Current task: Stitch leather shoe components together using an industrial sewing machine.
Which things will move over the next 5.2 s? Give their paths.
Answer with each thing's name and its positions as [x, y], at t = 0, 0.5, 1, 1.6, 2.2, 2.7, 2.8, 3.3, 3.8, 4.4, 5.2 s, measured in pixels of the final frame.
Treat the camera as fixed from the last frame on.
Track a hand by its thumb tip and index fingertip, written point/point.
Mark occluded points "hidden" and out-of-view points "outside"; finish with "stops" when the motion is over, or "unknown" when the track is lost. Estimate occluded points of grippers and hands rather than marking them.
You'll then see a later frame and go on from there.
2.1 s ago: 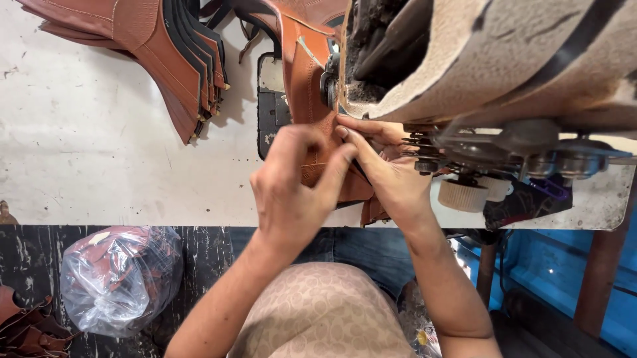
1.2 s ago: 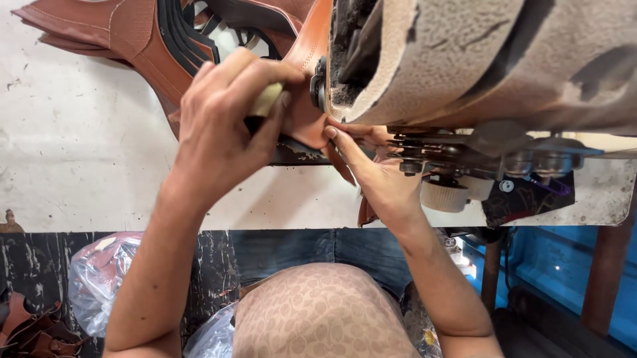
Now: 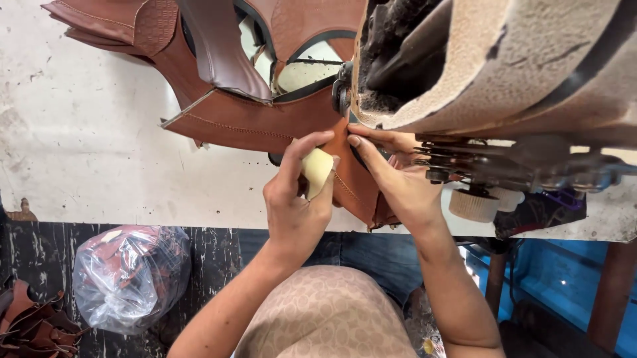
brown leather shoe upper: [299, 119] [323, 68] [345, 59] [337, 55] [337, 55] [337, 55] [337, 55] hidden hidden hidden hidden
brown leather shoe upper: hidden hidden hidden [338, 184] [342, 174] [333, 139] [331, 130] [336, 105] [332, 60] [313, 120] [330, 72]
left hand: [335, 164]/[326, 135] [346, 179]/[305, 129] [316, 132]/[304, 81] [337, 181]/[314, 141] [326, 127]/[326, 97] [324, 179]/[322, 161] [320, 168]/[319, 150] [318, 100]/[325, 86] [307, 66]/[316, 54] [337, 162]/[331, 145] [322, 156]/[301, 106]
right hand: [359, 144]/[356, 126] [421, 145]/[369, 131] [432, 160]/[440, 140] [362, 183]/[383, 150] [360, 141]/[356, 125] [363, 141]/[360, 125] [363, 141]/[360, 124] [363, 139]/[359, 123] [374, 154]/[373, 138] [370, 145]/[372, 127] [386, 146]/[400, 130]

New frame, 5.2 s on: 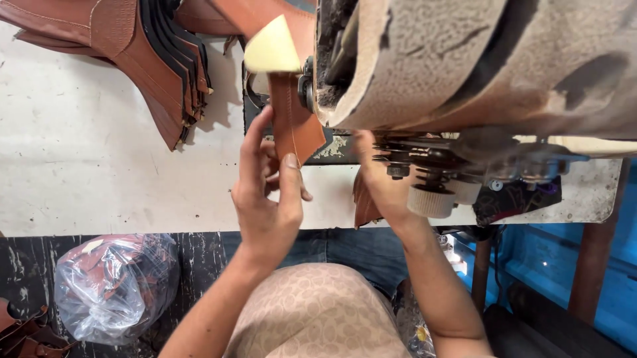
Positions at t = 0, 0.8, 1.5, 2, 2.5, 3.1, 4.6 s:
brown leather shoe upper: hidden [312, 178] [303, 141] [302, 122] [299, 75] [264, 101] [295, 61]
left hand: [293, 158]/[266, 110] [298, 178]/[272, 140] [317, 163]/[300, 170] [282, 141]/[282, 128] [287, 75]/[284, 64] [286, 138]/[283, 125] [289, 127]/[272, 69]
right hand: [361, 144]/[373, 127] [334, 171]/[343, 144] [332, 138]/[327, 124] [334, 137]/[329, 124] [332, 145]/[328, 132] [381, 142]/[378, 126] [445, 140]/[450, 144]

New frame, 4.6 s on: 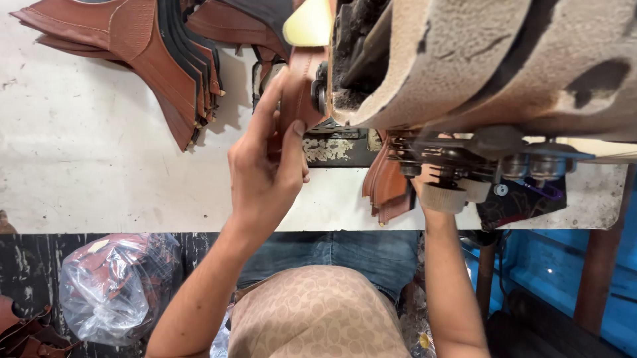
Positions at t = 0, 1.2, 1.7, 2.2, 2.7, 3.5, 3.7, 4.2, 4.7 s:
brown leather shoe upper: [302, 65] [313, 53] hidden hidden hidden hidden hidden hidden hidden
brown leather shoe upper: hidden [313, 160] [306, 127] [306, 104] [301, 71] [293, 124] [288, 114] [295, 86] [296, 61]
left hand: [295, 129]/[280, 72] [317, 148]/[304, 147] [288, 160]/[291, 141] [291, 97]/[297, 85] [275, 80]/[281, 69] [310, 163]/[304, 148] [320, 177]/[283, 134] [300, 165]/[270, 115] [291, 121]/[279, 76]
right hand: [446, 144]/[451, 148] [336, 144]/[335, 126] [337, 141]/[333, 129] [339, 149]/[339, 131] [360, 147]/[343, 125] [342, 144]/[340, 125] [340, 143]/[334, 128] [360, 130]/[354, 123] [418, 128]/[408, 113]

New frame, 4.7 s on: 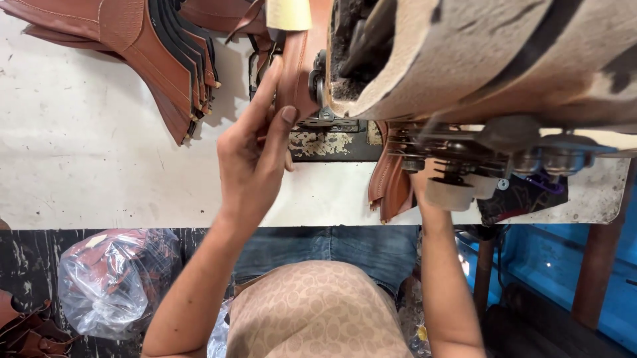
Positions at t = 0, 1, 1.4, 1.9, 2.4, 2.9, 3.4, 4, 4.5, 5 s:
brown leather shoe upper: [296, 55] [309, 26] hidden hidden hidden hidden hidden hidden hidden hidden
brown leather shoe upper: hidden [307, 150] [300, 129] [315, 96] [318, 56] [261, 95] [267, 113] [307, 67] [287, 56] [286, 60]
left hand: [290, 117]/[277, 70] [329, 159]/[307, 154] [291, 168]/[291, 155] [291, 108]/[293, 93] [291, 65]/[289, 52] [278, 136]/[276, 128] [302, 153]/[290, 140] [310, 157]/[280, 108] [286, 111]/[270, 58] [310, 165]/[304, 129]
right hand: [422, 124]/[412, 109] [338, 137]/[335, 119] [339, 137]/[334, 120] [342, 134]/[340, 117] [346, 143]/[340, 122] [369, 142]/[359, 121] [335, 140]/[331, 120] [358, 131]/[356, 122] [442, 141]/[438, 135] [347, 157]/[352, 130]

